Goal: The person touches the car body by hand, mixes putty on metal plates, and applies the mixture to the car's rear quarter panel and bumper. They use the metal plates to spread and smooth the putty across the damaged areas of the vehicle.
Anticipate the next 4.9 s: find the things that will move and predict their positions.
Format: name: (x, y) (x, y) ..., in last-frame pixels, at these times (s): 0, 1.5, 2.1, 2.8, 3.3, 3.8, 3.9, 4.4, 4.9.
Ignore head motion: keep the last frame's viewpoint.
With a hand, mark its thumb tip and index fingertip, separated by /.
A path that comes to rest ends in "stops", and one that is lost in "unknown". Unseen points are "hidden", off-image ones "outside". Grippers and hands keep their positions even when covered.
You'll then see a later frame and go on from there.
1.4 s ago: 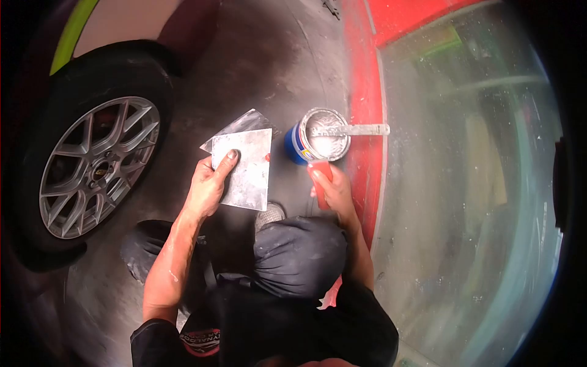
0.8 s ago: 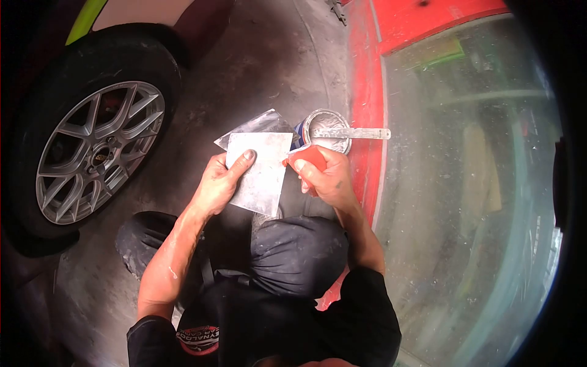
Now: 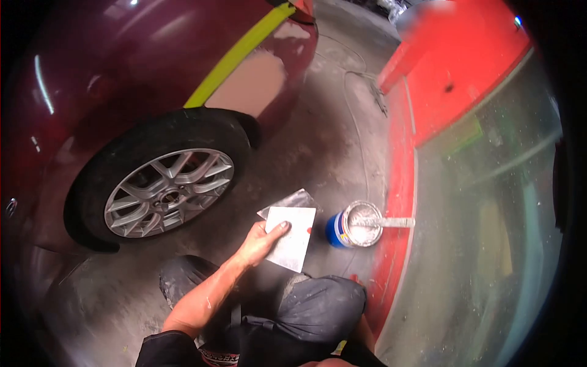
square metal mixing plate: (289, 237) (228, 215) (214, 199) (226, 204) (230, 201) (211, 193) (215, 193) (219, 200) (223, 201)
square metal spreader plate: (290, 202) (264, 204) (242, 211) (272, 207) (292, 205) (264, 239) (275, 219) (267, 217) (260, 215)
left hand: (286, 224)/(292, 229) (221, 206)/(238, 215) (196, 194)/(215, 188) (222, 203)/(233, 208) (223, 197)/(231, 199) (201, 189)/(211, 185) (205, 191)/(218, 185) (213, 199)/(227, 201) (215, 201)/(225, 195)
right hand: (349, 276)/(347, 284) (278, 230)/(252, 209) (259, 246)/(228, 218) (271, 235)/(251, 213) (294, 229)/(281, 199) (282, 253)/(260, 239) (290, 244)/(265, 220) (275, 239)/(258, 214) (270, 236)/(255, 209)

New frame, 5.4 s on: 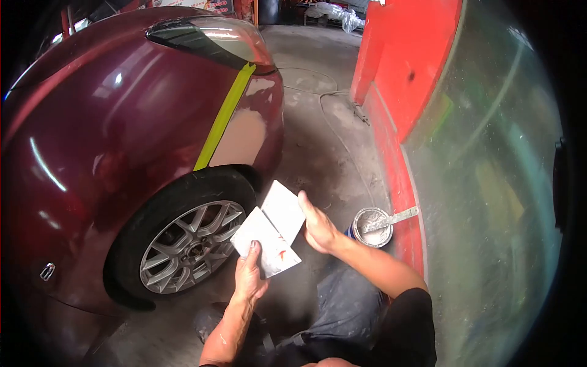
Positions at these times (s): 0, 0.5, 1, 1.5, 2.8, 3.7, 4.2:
square metal mixing plate: (265, 243) (248, 248) (250, 247) (260, 243) (216, 239) (237, 235) (238, 235)
square metal spreader plate: (283, 211) (269, 221) (270, 219) (284, 211) (280, 224) (265, 231) (272, 244)
left hand: (254, 241)/(261, 233) (241, 246)/(246, 239) (242, 245)/(247, 238) (252, 242)/(260, 236) (206, 236)/(219, 230) (226, 231)/(241, 230) (234, 235)/(248, 239)
right hand: (299, 192)/(286, 187) (259, 109)/(272, 83) (233, 120)/(249, 89) (294, 208)/(284, 199) (292, 232)/(266, 221) (284, 239)/(255, 227) (279, 261)/(260, 257)

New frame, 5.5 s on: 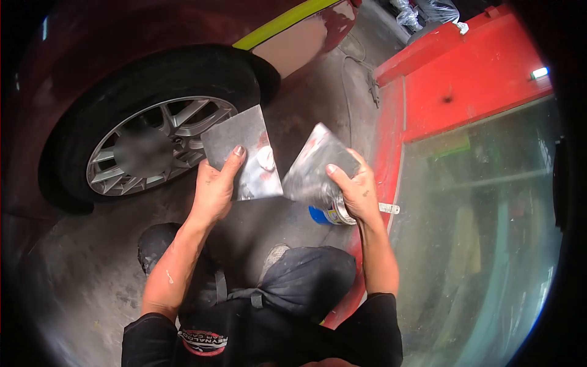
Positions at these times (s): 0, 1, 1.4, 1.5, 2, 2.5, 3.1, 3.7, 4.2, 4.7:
square metal mixing plate: (244, 154) (230, 146) (234, 148) (232, 144) (236, 150) (237, 149) (235, 149) (227, 148) (239, 153) (242, 151)
square metal spreader plate: (320, 169) (297, 178) (307, 145) (317, 141) (294, 151) (285, 162) (272, 176) (308, 156) (293, 157) (292, 166)
left hand: (245, 151)/(251, 148) (216, 138)/(234, 134) (226, 141)/(238, 135) (222, 138)/(236, 134) (228, 140)/(244, 145) (237, 150)/(248, 159) (229, 144)/(246, 138) (224, 143)/(238, 148) (234, 147)/(247, 150) (247, 153)/(255, 157)
right hand: (324, 168)/(322, 161) (294, 209)/(275, 195) (314, 168)/(294, 145) (318, 168)/(300, 139) (297, 182)/(282, 153) (287, 191)/(264, 173) (286, 194)/(268, 175) (290, 187)/(274, 162) (309, 184)/(283, 158) (293, 194)/(271, 174)

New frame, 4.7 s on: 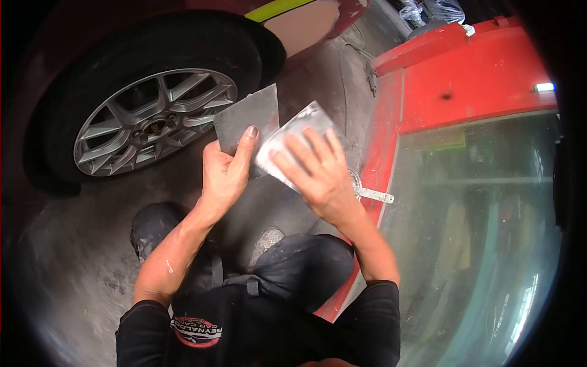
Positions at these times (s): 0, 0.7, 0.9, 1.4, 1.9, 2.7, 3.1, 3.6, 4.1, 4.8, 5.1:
square metal mixing plate: (249, 128) (251, 135) (272, 153) (252, 132) (235, 119) (239, 129) (246, 132) (251, 130) (241, 130) (258, 144) (219, 120)
square metal spreader plate: (300, 147) (306, 149) (313, 151) (297, 164) (272, 168) (297, 142) (307, 131) (299, 151) (290, 155) (311, 147) (291, 177)
left hand: (255, 130)/(260, 135) (245, 126)/(258, 122) (264, 134)/(273, 143) (256, 134)/(262, 144) (237, 117)/(255, 114) (233, 121)/(250, 136) (237, 120)/(254, 126) (255, 132)/(262, 140) (236, 121)/(249, 115) (262, 143)/(271, 150) (210, 115)/(227, 116)
right hand: (299, 177)/(278, 154) (312, 169)/(291, 146) (320, 168)/(302, 141) (295, 193)/(272, 176) (277, 204)/(262, 187) (302, 170)/(284, 143) (314, 163)/(295, 132) (300, 179)/(277, 158) (298, 180)/(287, 154) (308, 183)/(293, 159) (294, 202)/(277, 189)

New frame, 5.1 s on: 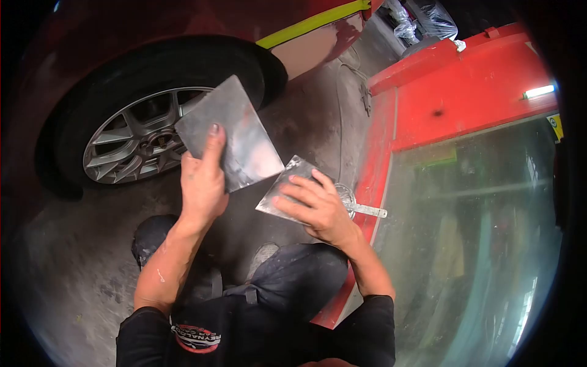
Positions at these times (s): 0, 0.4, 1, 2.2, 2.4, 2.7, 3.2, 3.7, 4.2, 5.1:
square metal mixing plate: (230, 136) (244, 152) (227, 142) (234, 141) (238, 146) (239, 146) (239, 144) (246, 146) (233, 142) (249, 189)
square metal spreader plate: (292, 190) (288, 161) (312, 144) (295, 162) (287, 162) (288, 156) (286, 187) (307, 159) (317, 148) (320, 91)
left hand: (223, 131)/(236, 133) (242, 142)/(255, 136) (229, 134)/(239, 132) (231, 136)/(245, 147) (237, 135)/(249, 149) (230, 132)/(246, 135) (238, 136)/(244, 140) (236, 139)/(248, 131) (232, 133)/(239, 127) (251, 180)/(256, 188)
right hand: (295, 213)/(279, 200) (291, 201)/(276, 183) (306, 173)/(293, 157) (296, 186)/(282, 160) (297, 184)/(275, 161) (301, 182)/(282, 155) (287, 211)/(266, 197) (305, 185)/(289, 166) (308, 183)/(293, 168) (320, 122)/(304, 96)

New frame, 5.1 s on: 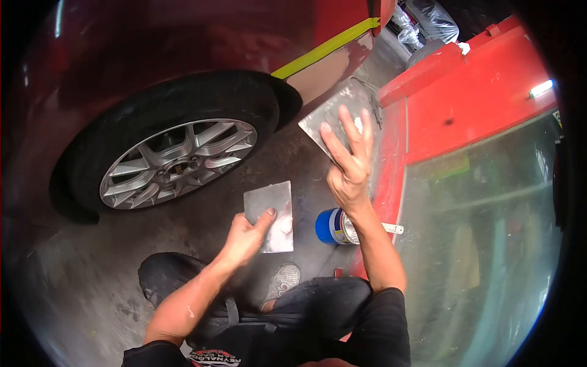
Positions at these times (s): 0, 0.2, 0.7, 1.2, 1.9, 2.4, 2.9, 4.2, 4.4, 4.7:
square metal mixing plate: (270, 217) (270, 212) (265, 205) (264, 203) (263, 202) (263, 202) (262, 201) (228, 170) (233, 172) (234, 171)
square metal spreader plate: (338, 121) (321, 117) (309, 97) (313, 102) (314, 93) (320, 95) (324, 95) (335, 120) (326, 90) (321, 85)
left hand: (271, 209)/(276, 216) (271, 206)/(276, 214) (262, 195)/(268, 200) (260, 194)/(265, 196) (259, 193)/(265, 195) (261, 192)/(267, 196) (259, 192)/(264, 194) (218, 167)/(219, 156) (226, 169)/(228, 159) (227, 169)/(231, 159)
right hand: (338, 151)/(322, 128) (312, 139)/(305, 117) (288, 117)/(285, 94) (296, 118)/(295, 97) (296, 112)/(297, 90) (299, 117)/(300, 96) (308, 114)/(303, 97) (325, 149)/(310, 139) (314, 116)/(300, 104) (306, 110)/(294, 97)

